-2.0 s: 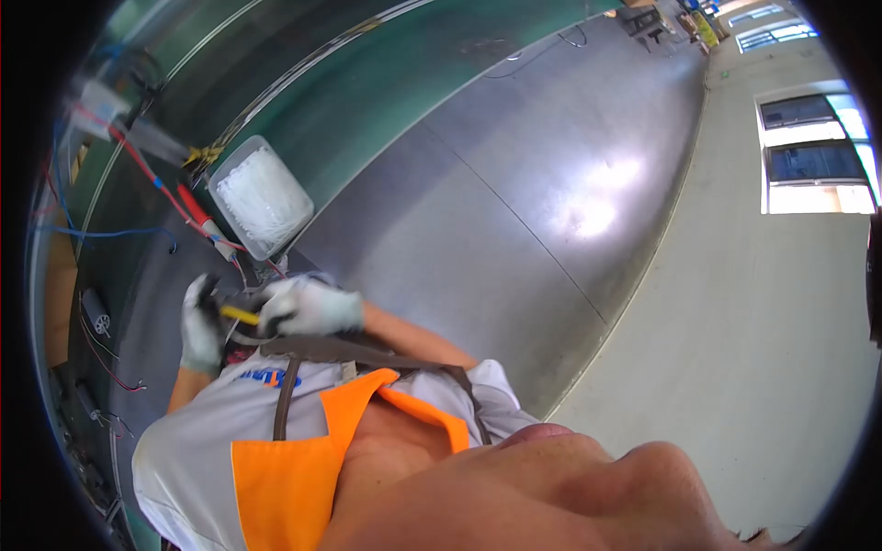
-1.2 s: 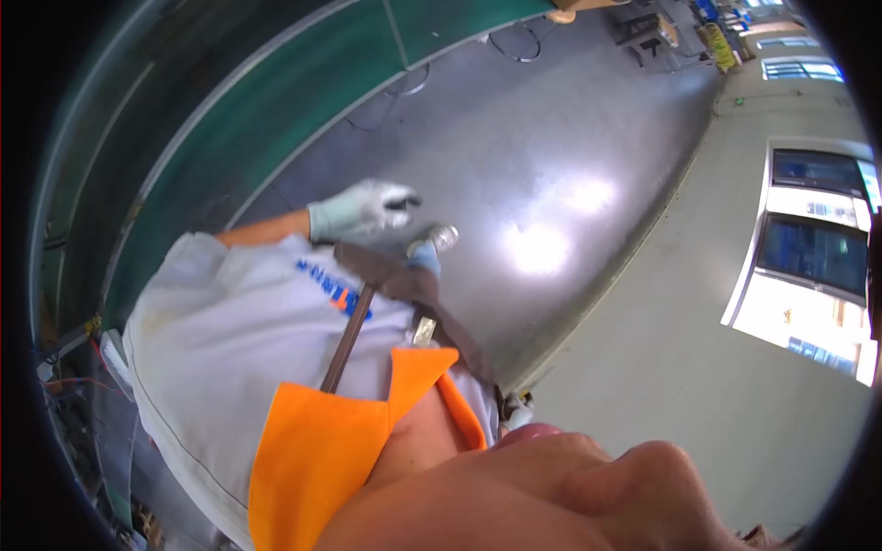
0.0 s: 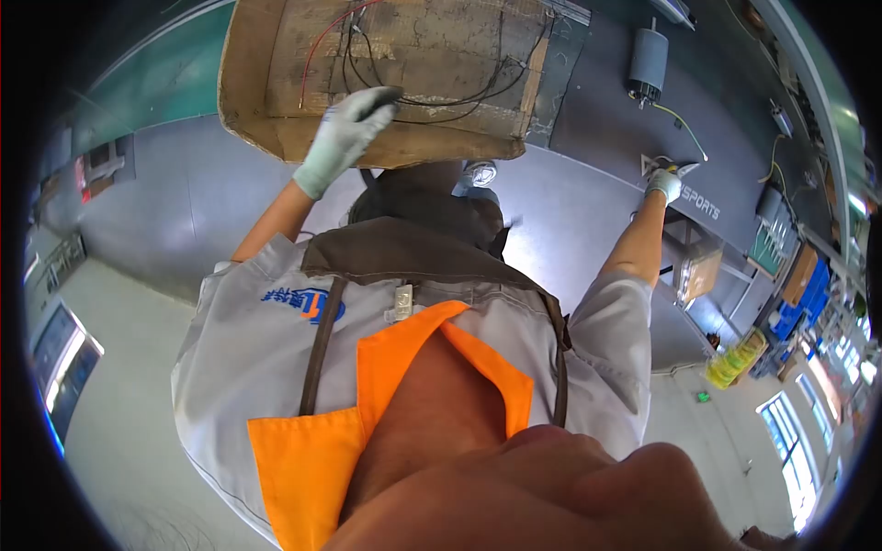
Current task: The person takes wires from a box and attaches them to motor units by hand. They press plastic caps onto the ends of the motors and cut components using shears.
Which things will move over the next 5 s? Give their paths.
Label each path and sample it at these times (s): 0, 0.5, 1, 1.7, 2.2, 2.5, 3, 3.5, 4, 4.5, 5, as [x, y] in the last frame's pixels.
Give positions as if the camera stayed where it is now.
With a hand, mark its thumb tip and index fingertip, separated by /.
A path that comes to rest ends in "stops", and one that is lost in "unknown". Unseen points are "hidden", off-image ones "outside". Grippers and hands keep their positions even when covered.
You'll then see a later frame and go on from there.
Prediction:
gray motor with yellow-green wire: [648, 62] [644, 55] [600, 118] [600, 116] [600, 116] [600, 116] [600, 116] [600, 116] [614, 118] [612, 126] [625, 136]
black lead wire: [448, 117] [448, 117] [470, 101] [469, 69] [511, 64] [540, 90] [535, 94] [513, 97] [527, 115] [538, 121] [550, 128]
left hand: [393, 107]/[398, 91] [480, 63]/[475, 54] [502, 82]/[487, 73] [489, 53]/[473, 53] [561, 57]/[554, 60] [597, 106]/[587, 105] [662, 105]/[656, 112] [626, 105]/[614, 96] [640, 107]/[632, 102] [646, 115]/[641, 109] [657, 115]/[651, 116]
right hand: [663, 168]/[669, 170] [633, 59]/[668, 61] [621, 114]/[583, 104] [585, 77]/[570, 54] [570, 52]/[558, 48] [646, 75]/[638, 64] [661, 110]/[660, 90] [636, 125]/[628, 116] [652, 118]/[641, 119] [633, 121]/[620, 119] [673, 127]/[671, 113]

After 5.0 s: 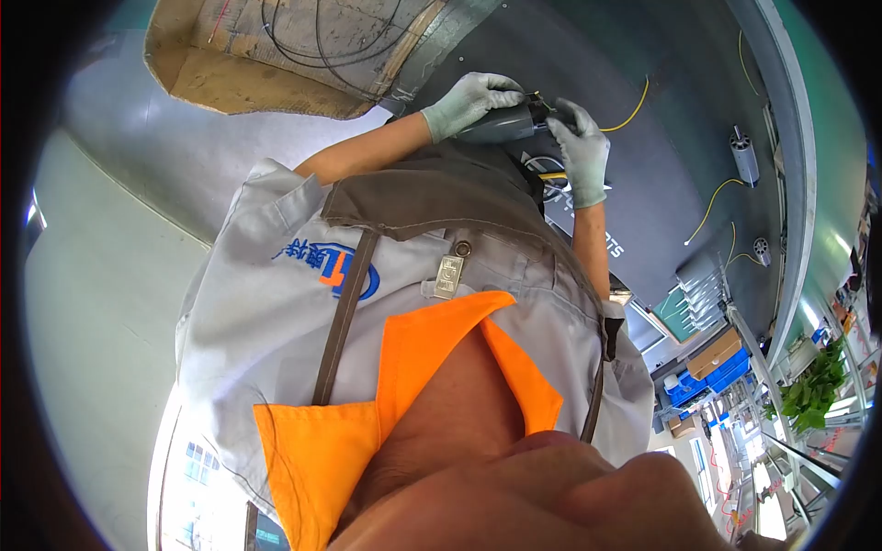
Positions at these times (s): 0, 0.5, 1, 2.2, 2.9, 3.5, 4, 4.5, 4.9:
gray motor with yellow-green wire: [503, 123] [509, 124] [511, 123] [515, 132] [518, 138] [520, 141] [517, 140] [522, 147] [520, 148]
black lead wire: [448, 101] [452, 104] [445, 110] [438, 122] [434, 127] [433, 126] [430, 121] [435, 117] [450, 104]
left hand: [523, 98]/[523, 100] [534, 113]/[537, 103] [531, 109]/[534, 98] [534, 124]/[540, 115] [538, 126]/[544, 119] [540, 129]/[548, 121] [537, 128]/[547, 119] [541, 136]/[555, 129] [533, 136]/[557, 137]
right hand: [552, 121]/[557, 104] [556, 117]/[555, 106] [551, 120]/[549, 106] [560, 123]/[560, 118] [559, 122]/[564, 117] [557, 123]/[566, 119] [553, 121]/[562, 125] [559, 132]/[567, 128] [559, 138]/[567, 135]

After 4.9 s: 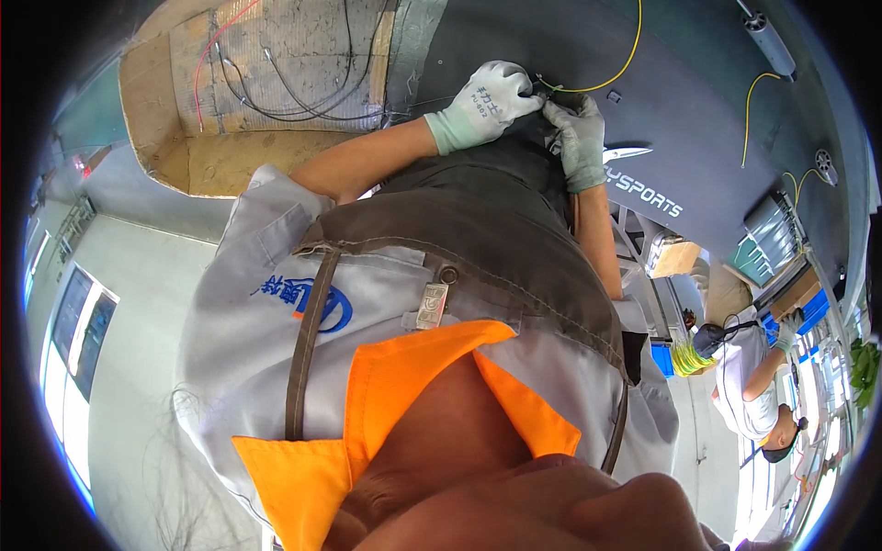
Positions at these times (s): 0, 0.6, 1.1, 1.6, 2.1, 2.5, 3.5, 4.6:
gray motor with yellow-green wire: [521, 118] [521, 121] [518, 110] [509, 97] [502, 103] stops
black lead wire: [413, 106] [407, 115] [412, 115] [402, 110] [398, 117] [399, 109] stops
small dark plastic cap: [613, 98] [613, 98] [613, 98] [613, 98] [608, 88] [541, 83] [535, 90] [534, 89]
left hand: [515, 108]/[542, 100] [521, 114]/[528, 102] [535, 97]/[529, 74] [525, 96]/[530, 70] [523, 94]/[527, 71] [525, 94]/[527, 68] [524, 97]/[524, 69] [521, 97]/[519, 61]
right hand: [547, 100]/[558, 92] [546, 91]/[550, 83] [543, 92]/[550, 89] [564, 101]/[568, 94] [604, 95]/[604, 85] [553, 93]/[545, 75] [544, 94]/[538, 83] [540, 92]/[544, 92]

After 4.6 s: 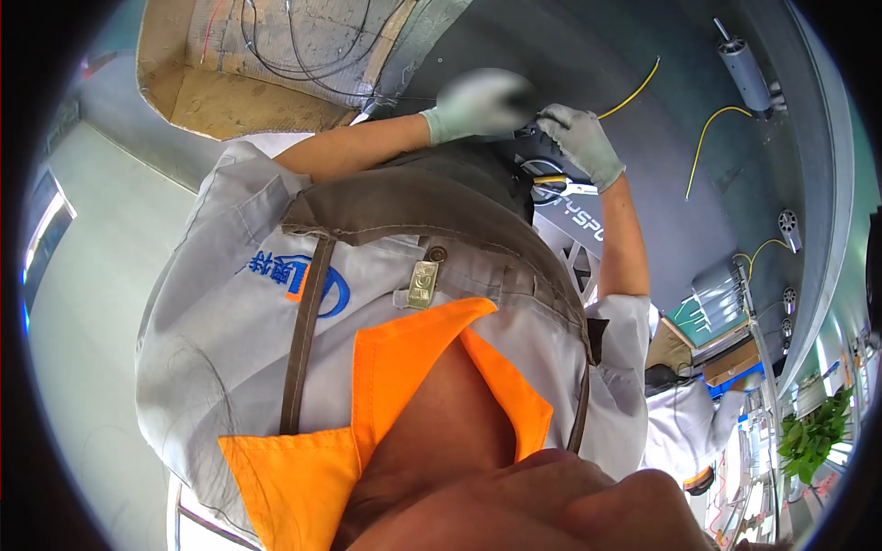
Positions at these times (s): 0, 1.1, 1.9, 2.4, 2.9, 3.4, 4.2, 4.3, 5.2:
yellow-handled shears: [560, 182] [560, 182] [560, 182] [559, 182] [579, 175] [526, 99] [522, 105] [533, 106] [633, 171]
gray motor with yellow-green wire: [502, 120] [469, 99] [480, 96] [478, 99] [479, 100] [479, 101] [482, 107] [483, 109] [480, 118]
black lead wire: [401, 98] [382, 80] [380, 84] [380, 84] [377, 88] [373, 91] [374, 95] [375, 97] [405, 100]
small dark plastic cap: [536, 120] [511, 87] hidden hidden hidden hidden hidden hidden hidden
left hand: [521, 123]/[530, 90] [477, 116]/[492, 88] [479, 109]/[491, 75] [470, 121]/[493, 83] unknown
right hand: [540, 125]/[543, 125] [517, 88]/[521, 95] [557, 142]/[573, 135] [519, 196]/[557, 180] [544, 199]/[586, 178] [525, 138]/[536, 107] [515, 143]/[525, 114] [534, 143]/[547, 110] [516, 142]/[518, 90]

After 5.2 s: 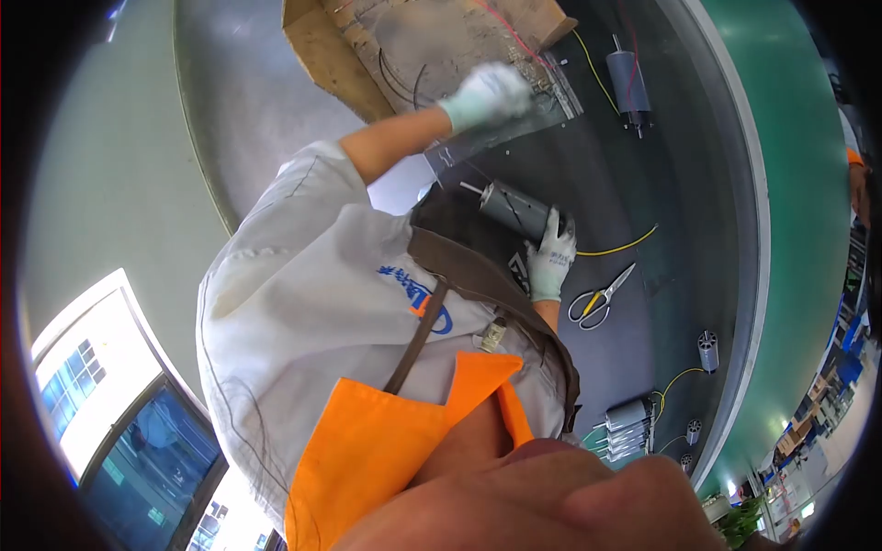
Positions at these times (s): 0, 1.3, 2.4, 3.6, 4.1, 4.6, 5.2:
gray motor with yellow-green wire: [520, 212] [516, 229] [516, 229] [513, 245] [516, 241] [518, 244] [518, 251]
black lead wire: [473, 168] [443, 152] [443, 152] [459, 171] [461, 165] [463, 169] [469, 167]
red lead wire: [513, 33] [531, 43] [542, 235] [381, 167] [379, 165] [375, 159] [381, 143]
left hand: [518, 110]/[515, 99] outside [592, 248]/[590, 235] [544, 229]/[549, 220] [536, 230]/[541, 222] [528, 238]/[537, 234] [527, 246]/[534, 244]
right hand: [531, 243]/[557, 206] [519, 62]/[539, 27] [600, 240]/[610, 227] [554, 242]/[557, 232] [545, 245]/[549, 235] [547, 258]/[554, 248] [546, 253]/[547, 251]

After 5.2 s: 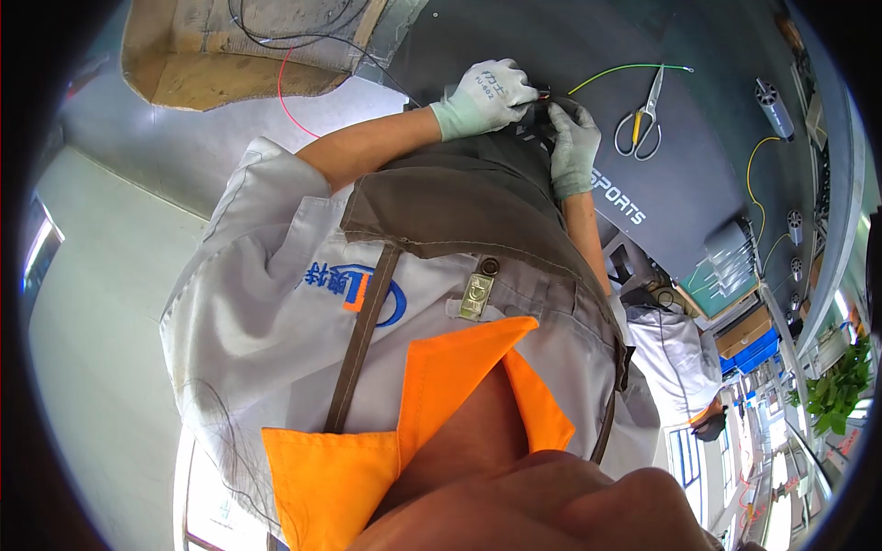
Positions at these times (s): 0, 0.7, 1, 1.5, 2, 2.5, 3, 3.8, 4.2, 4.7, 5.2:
black lead wire: [379, 66] [377, 57] [381, 54] [387, 35] [389, 26] [403, 13] [395, 24] [385, 24] [400, 27] [412, 38] hidden
red lead wire: [288, 112] [280, 99] [279, 88] [289, 68] [343, 101] [366, 91] hidden hidden hidden [351, 98] [412, 103]
left hand: [524, 104]/[531, 98] [524, 113]/[534, 105] [528, 108]/[541, 100] [530, 109]/[547, 104] [520, 104]/[550, 110] [529, 106]/[550, 116] [537, 118]/[545, 108] [543, 110]/[552, 91] [550, 115]/[562, 95] [546, 112]/[554, 96] [554, 118]/[563, 100]
right hand: [552, 101]/[553, 98] [547, 106]/[553, 107] [547, 106]/[554, 106] [551, 112]/[557, 110] [548, 111]/[553, 110] [568, 126]/[568, 113] [555, 110]/[554, 107] [553, 109]/[551, 108] [576, 123]/[579, 116] [804, 108]/[802, 107] unknown

